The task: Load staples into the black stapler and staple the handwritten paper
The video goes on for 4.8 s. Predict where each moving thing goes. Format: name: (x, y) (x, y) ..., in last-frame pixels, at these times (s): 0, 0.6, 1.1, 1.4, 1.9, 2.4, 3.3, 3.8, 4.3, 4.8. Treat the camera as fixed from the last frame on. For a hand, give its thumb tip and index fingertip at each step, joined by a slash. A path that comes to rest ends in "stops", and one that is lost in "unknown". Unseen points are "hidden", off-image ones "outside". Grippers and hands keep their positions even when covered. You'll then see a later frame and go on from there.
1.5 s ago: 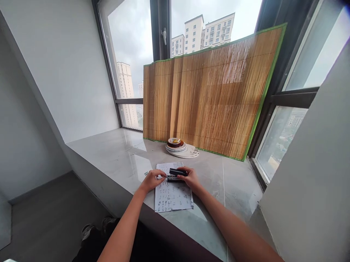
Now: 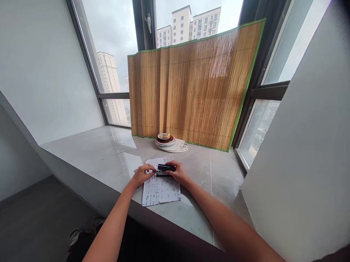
black stapler: (166, 170) (166, 170) (165, 171) (162, 173) (160, 176) (160, 176) (166, 171) (165, 171) (165, 171) (163, 167)
left hand: (155, 172)/(157, 171) (155, 172)/(157, 172) (155, 172)/(155, 169) (155, 172)/(152, 171) (139, 171)/(140, 167) (144, 165)/(141, 160) (159, 180)/(156, 171) (158, 180)/(154, 169) (158, 180)/(153, 170) (143, 164)/(149, 163)
right hand: (166, 172)/(165, 165) (166, 171)/(165, 165) (166, 170)/(165, 165) (164, 171)/(162, 166) (162, 178)/(161, 172) (163, 178)/(160, 172) (173, 163)/(171, 163) (173, 164)/(169, 165) (169, 167)/(167, 165) (169, 170)/(163, 169)

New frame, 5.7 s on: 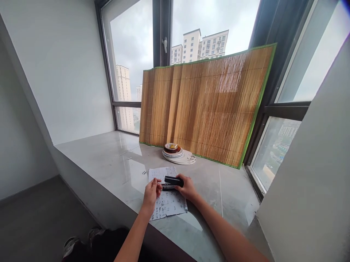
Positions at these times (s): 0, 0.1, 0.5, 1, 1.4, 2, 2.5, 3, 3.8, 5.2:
left hand: (158, 177)/(160, 182) (161, 179)/(163, 186) (169, 186)/(172, 193) (169, 189)/(168, 197) (170, 189)/(163, 200) (171, 191)/(163, 202) (147, 171)/(148, 175) (144, 182)/(151, 178) (155, 180)/(160, 180) (161, 187)/(163, 186)
right hand: (175, 186)/(176, 181) (174, 188)/(175, 183) (174, 187)/(174, 182) (170, 187)/(166, 187) (194, 178)/(191, 178) (193, 180)/(188, 176) (192, 180)/(188, 178) (192, 181)/(187, 178) stops

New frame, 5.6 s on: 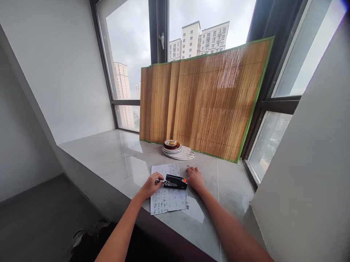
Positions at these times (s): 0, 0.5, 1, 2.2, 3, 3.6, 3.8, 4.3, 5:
black stapler: (175, 182) (176, 182) (175, 181) (179, 197) (153, 193) (153, 193) (153, 193) (153, 193) (165, 191)
handwritten paper: (168, 191) (168, 191) (168, 191) (168, 191) (176, 194) (157, 197) (165, 196) stops
left hand: (162, 182)/(163, 181) (163, 182)/(164, 181) (158, 183)/(161, 183) (143, 176)/(143, 175) (139, 171)/(141, 173) (136, 171)/(139, 171) (145, 175)/(147, 171) (153, 184)/(156, 176) (154, 186)/(161, 181)
right hand: (192, 177)/(186, 172) (190, 173)/(186, 169) (175, 184)/(172, 176) (185, 201)/(181, 190) (169, 170)/(169, 163) (151, 173)/(154, 163) (158, 173)/(159, 164) (167, 177)/(164, 171) (167, 195)/(164, 184)

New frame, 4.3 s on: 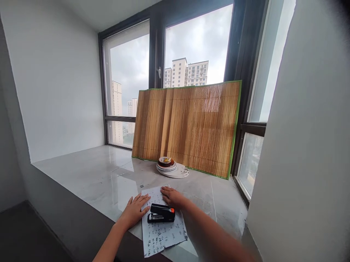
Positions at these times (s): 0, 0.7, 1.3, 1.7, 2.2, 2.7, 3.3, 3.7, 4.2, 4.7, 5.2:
black stapler: (161, 213) (168, 210) (169, 207) (167, 207) (167, 207) (164, 205) (166, 199) (165, 194) (166, 196) (166, 200) (164, 202)
left hand: (148, 207)/(151, 197) (150, 209)/(157, 202) (151, 214)/(154, 199) (157, 217)/(154, 199) (156, 217)/(153, 199) (155, 216)/(153, 201) (139, 184)/(141, 186) (145, 183)/(150, 185) (151, 190)/(154, 190) (156, 193)/(155, 187) (163, 208)/(166, 196)
right hand: (163, 197)/(160, 190) (165, 218)/(161, 205) (175, 198)/(170, 194) (175, 200)/(169, 193) (174, 201)/(169, 192) (168, 204)/(166, 198) (174, 200)/(169, 198) (174, 199)/(166, 192) (174, 200)/(164, 195) (165, 203)/(166, 192) (163, 209)/(156, 207)

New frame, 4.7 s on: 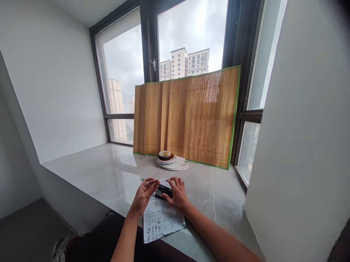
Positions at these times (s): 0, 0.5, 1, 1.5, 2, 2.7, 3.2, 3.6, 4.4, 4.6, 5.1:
strip of staples: (142, 179) (142, 179) hidden hidden hidden (147, 184) (155, 192) (156, 192) hidden hidden hidden
left hand: (154, 185)/(154, 179) (159, 198)/(164, 187) (146, 174)/(146, 173) (142, 183)/(146, 183) (143, 184)/(147, 183) (149, 183)/(149, 182) (155, 188)/(157, 187) (156, 189)/(157, 188) (158, 194)/(158, 190) (158, 194)/(158, 192) (153, 194)/(154, 193)
right hand: (164, 194)/(164, 185) (161, 200)/(155, 198) (182, 185)/(181, 185) (182, 185)/(180, 185) (178, 187)/(175, 183) (169, 197)/(169, 193) (173, 197)/(169, 191) (173, 197)/(169, 191) (173, 197)/(169, 191) (172, 197)/(169, 191) (174, 192)/(171, 189)

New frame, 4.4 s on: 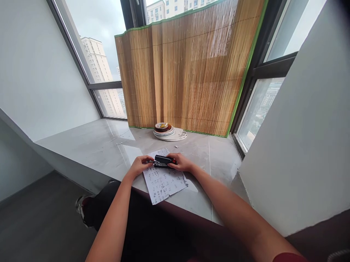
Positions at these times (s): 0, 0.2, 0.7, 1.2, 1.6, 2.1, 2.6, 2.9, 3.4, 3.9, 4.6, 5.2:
black stapler: (164, 161) (163, 161) (164, 159) (163, 161) (160, 162) (181, 151) (179, 159) (179, 159) (175, 160) (174, 160) (172, 161) (171, 153)
handwritten paper: (164, 177) (164, 177) (164, 177) (164, 177) (164, 177) (151, 175) (154, 174) (153, 172) (154, 173) (154, 173) (155, 171) (154, 174)
left hand: (154, 164)/(154, 160) (154, 164)/(154, 162) (150, 164)/(150, 163) (154, 166)/(153, 164) (157, 167)/(154, 162) (150, 164)/(152, 164) (164, 174)/(166, 163) (163, 177)/(171, 168) (164, 179)/(174, 171) (165, 179)/(174, 170) (164, 179)/(173, 171) (151, 161)/(154, 155)
right hand: (169, 165)/(165, 160) (169, 165)/(165, 160) (170, 161)/(167, 158) (168, 162)/(164, 158) (165, 162)/(163, 160) (184, 152)/(180, 148) (181, 159)/(177, 155) (179, 159)/(175, 155) (175, 158)/(169, 155) (174, 159)/(168, 157) (174, 162)/(166, 160) (170, 155)/(169, 146)

